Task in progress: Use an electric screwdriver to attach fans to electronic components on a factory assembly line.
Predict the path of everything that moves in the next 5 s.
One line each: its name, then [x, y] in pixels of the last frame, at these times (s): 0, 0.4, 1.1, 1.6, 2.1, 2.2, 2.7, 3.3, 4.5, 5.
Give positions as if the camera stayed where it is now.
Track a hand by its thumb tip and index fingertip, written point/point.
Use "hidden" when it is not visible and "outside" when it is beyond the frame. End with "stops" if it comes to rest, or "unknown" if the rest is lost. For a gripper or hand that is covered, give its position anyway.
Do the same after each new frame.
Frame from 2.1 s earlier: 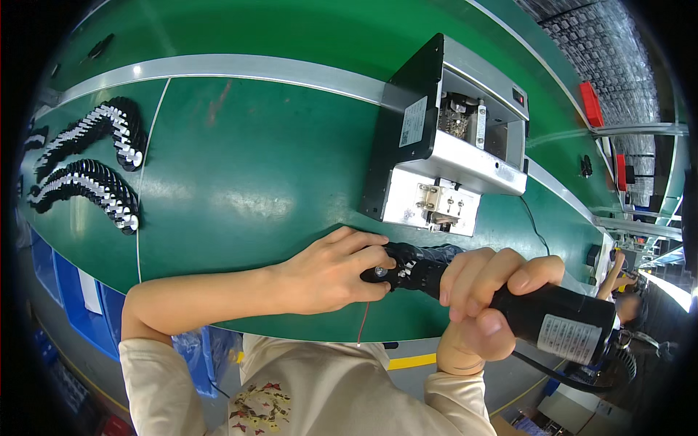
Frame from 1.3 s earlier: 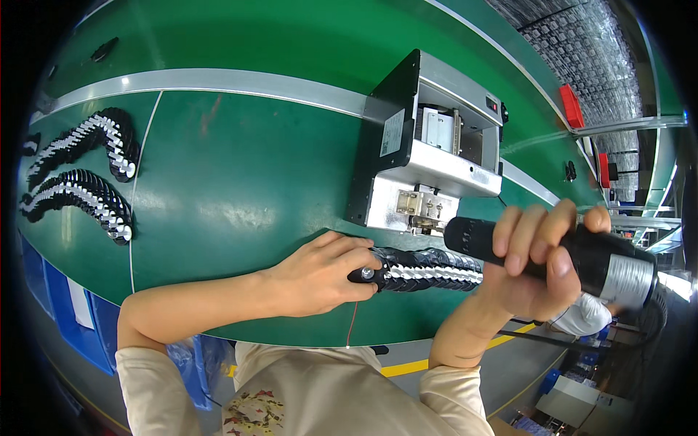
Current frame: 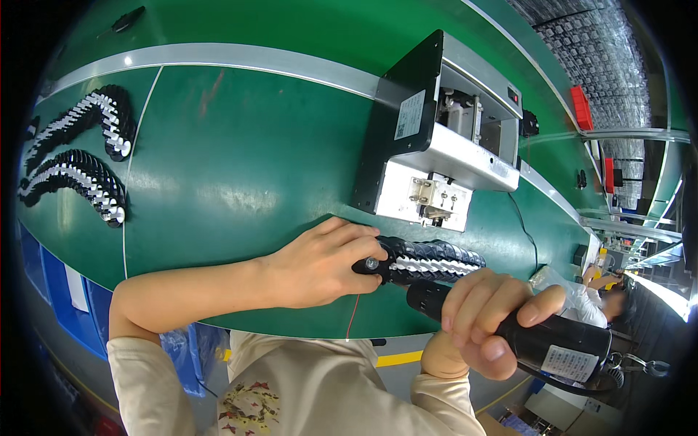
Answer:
black electric screwdriver: [518, 332] [490, 355] [551, 321] [561, 311] [557, 312] [556, 313] [559, 309] [563, 313] [591, 269] [577, 236]
black fan assembly with red wire: [370, 263] [371, 265] [372, 260] [330, 255] [472, 42] stops
black fan assembly with red wire: [128, 20] [128, 20] [128, 20] [128, 20] [128, 20] [128, 20] outside [355, 266] [366, 261] [362, 262]
left hand: [360, 286]/[369, 283] [362, 287]/[371, 285] [352, 292]/[376, 282] [294, 256]/[329, 238] [173, 7]/outside [178, 1]/outside [195, 17]/outside [348, 291]/[363, 288] [365, 287]/[374, 283] [356, 286]/[370, 283]
right hand: [482, 344]/[533, 309] [433, 354]/[487, 335] [553, 347]/[606, 301] [545, 317]/[582, 280] [525, 314]/[552, 283] [524, 313]/[556, 282] [523, 314]/[557, 283] [519, 319]/[558, 285] [574, 265]/[617, 207] [538, 228]/[582, 179]

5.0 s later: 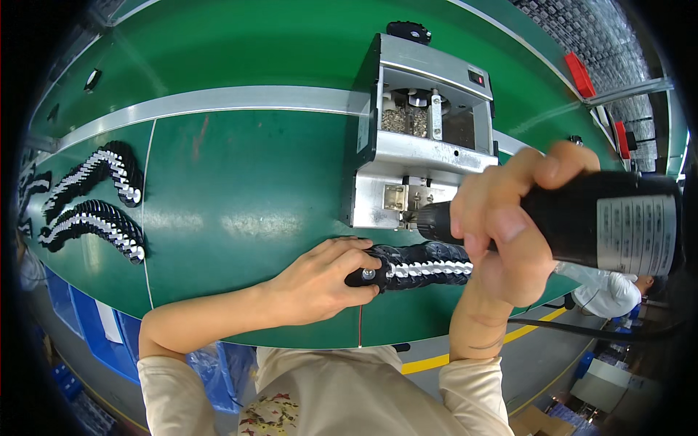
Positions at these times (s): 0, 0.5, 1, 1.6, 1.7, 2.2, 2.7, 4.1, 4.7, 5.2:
black electric screwdriver: [551, 223] [502, 299] [480, 315] [558, 245] [554, 244] [521, 306] [476, 342] [549, 305] [554, 303] [544, 300]
black fan assembly with red wire: [365, 272] [363, 274] [364, 274] [364, 272] [365, 272] [366, 273] [369, 272] [427, 32] stops
black fan assembly with red wire: [93, 80] [93, 80] [93, 80] [93, 80] [93, 80] [93, 80] hidden [160, 45] [178, 37] [285, 243]
left hand: [359, 297]/[371, 292] [358, 300]/[373, 292] [360, 299]/[371, 293] [355, 295]/[369, 291] [355, 296]/[369, 292] [358, 296]/[372, 290] [359, 299]/[372, 293] [158, 65]/[168, 34] [169, 45]/[177, 34] [283, 226]/[272, 210]
right hand: [501, 221]/[548, 154] [449, 311]/[508, 267] [407, 316]/[457, 283] [548, 244]/[604, 160] [534, 239]/[589, 160] [488, 313]/[554, 264] [424, 343]/[482, 315] [515, 307]/[555, 277] [503, 304]/[541, 276] [492, 304]/[531, 267]

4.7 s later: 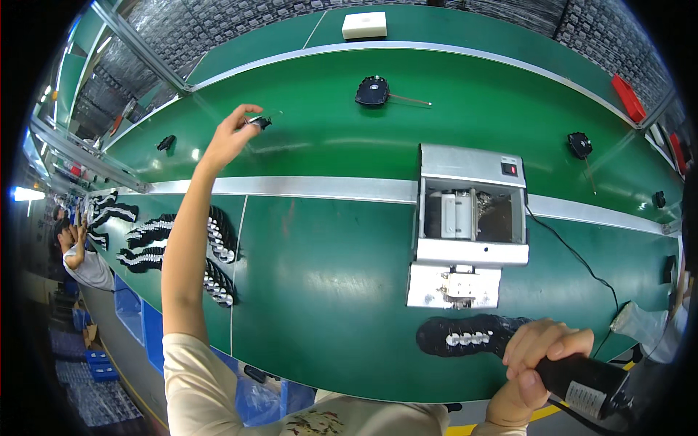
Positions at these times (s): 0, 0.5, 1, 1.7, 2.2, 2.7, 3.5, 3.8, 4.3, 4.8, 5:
black electric screwdriver: [565, 373] [559, 369] [560, 375] [558, 379] [561, 374] [562, 326] [496, 374] [484, 370] [476, 386] [534, 323] [528, 299]
black fan assembly with red wire: [258, 123] [350, 311] [359, 308] [424, 339] [430, 338] [421, 337] [424, 339] stops
left hand: [251, 131]/[256, 119] [354, 294]/[346, 280] [353, 322]/[348, 312] [415, 356]/[434, 350] [423, 358]/[436, 352] [417, 357]/[426, 352] [413, 358]/[424, 353] stops
right hand: [517, 372]/[557, 347] [509, 371]/[548, 340] [506, 373]/[546, 342] [501, 373]/[543, 345] [515, 375]/[562, 340] [528, 315]/[579, 238] [462, 378]/[520, 346] [441, 367]/[487, 347] [432, 379]/[472, 358] [520, 315]/[569, 240] [499, 295]/[535, 232]

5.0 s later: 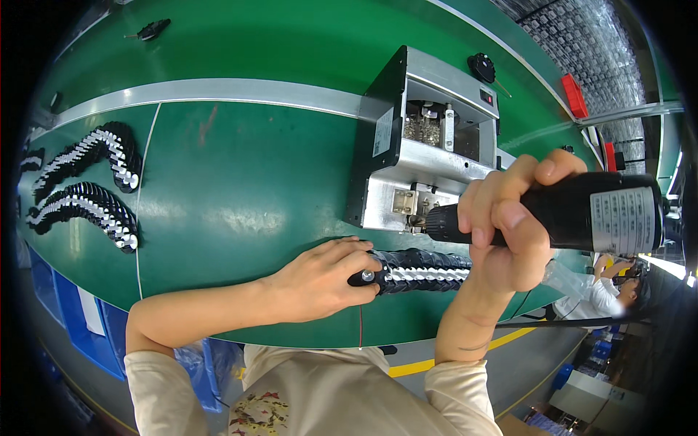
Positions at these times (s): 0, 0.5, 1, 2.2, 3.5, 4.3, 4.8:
black electric screwdriver: [545, 216] [502, 322] [465, 349] [546, 314] [538, 320] [547, 315] [551, 310]
black fan assembly with red wire: [365, 275] [366, 276] [369, 277] [474, 73] stops
black fan assembly with red wire: [154, 29] hidden hidden [220, 7] [202, 184] [383, 280] [385, 279]
left hand: [353, 295]/[371, 289] [360, 296]/[371, 291] [355, 304]/[372, 293] [219, 36]/[210, 3] [210, 191]/[183, 146] [361, 301]/[377, 296] [362, 301]/[377, 296]
right hand: [516, 210]/[551, 152] [464, 328]/[516, 293] [409, 346]/[454, 331] [513, 318]/[548, 287] [487, 325]/[528, 291] [496, 316]/[536, 286] [509, 315]/[548, 279]

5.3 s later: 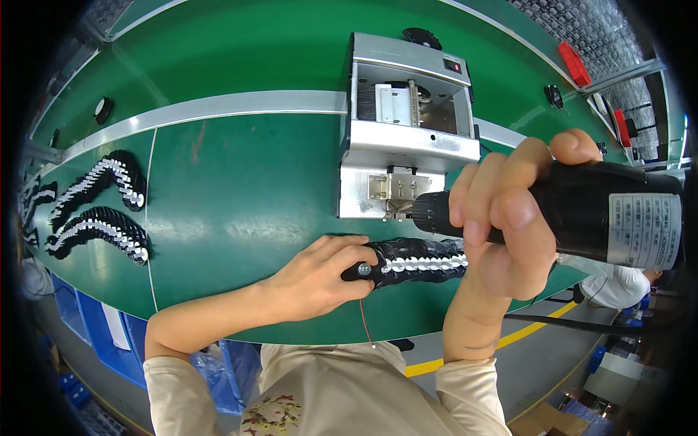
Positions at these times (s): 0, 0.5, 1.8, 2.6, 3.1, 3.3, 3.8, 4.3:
black electric screwdriver: [551, 215] [526, 205] [527, 259] [513, 243] [469, 313] [446, 349] [518, 324] [561, 294]
black fan assembly with red wire: [361, 268] [355, 267] [359, 269] [356, 268] [363, 270] [363, 272] [358, 269] [276, 205]
left hand: [354, 293]/[364, 288] [352, 294]/[365, 287] [358, 292]/[369, 287] [356, 292]/[367, 289] [360, 295]/[370, 290] [359, 300]/[371, 292] [356, 300]/[365, 290] [276, 210]/[296, 187]
right hand: [521, 201]/[565, 114] [478, 211]/[522, 148] [519, 260]/[579, 194] [478, 247]/[535, 184] [419, 317]/[475, 285] [393, 337]/[434, 326] [498, 347]/[575, 277] [536, 301]/[592, 234]

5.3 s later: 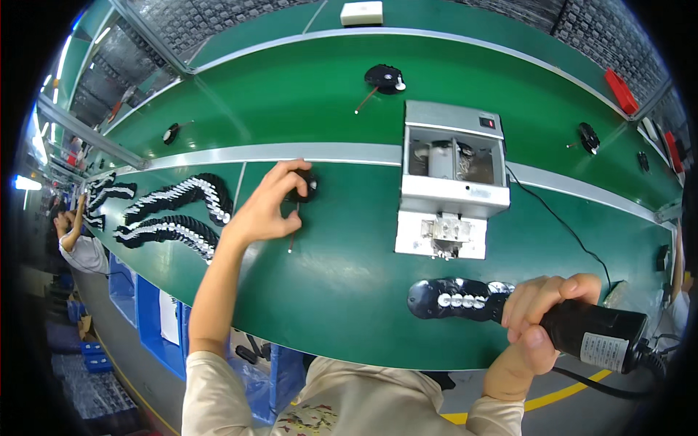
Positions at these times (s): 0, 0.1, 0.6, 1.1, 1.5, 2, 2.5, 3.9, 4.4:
black electric screwdriver: [569, 327] [570, 328] [566, 324] [563, 318] [550, 258] [519, 239] [520, 227] [485, 311] [513, 237]
black fan assembly with red wire: [302, 185] [303, 196] [413, 296] [419, 295] [417, 294] [400, 291] stops
left hand: [294, 206]/[298, 188] [302, 218]/[301, 203] [419, 327]/[422, 317] [416, 325]/[428, 318] [417, 322]/[421, 316] [406, 324]/[411, 317] [406, 324]/[419, 318] stops
right hand: [528, 331]/[574, 276] [526, 332]/[573, 279] [517, 336]/[568, 283] [525, 333]/[574, 278] [531, 257]/[579, 168] [490, 239]/[526, 162] [484, 227]/[515, 163] [436, 310]/[475, 277] [485, 231]/[519, 165]

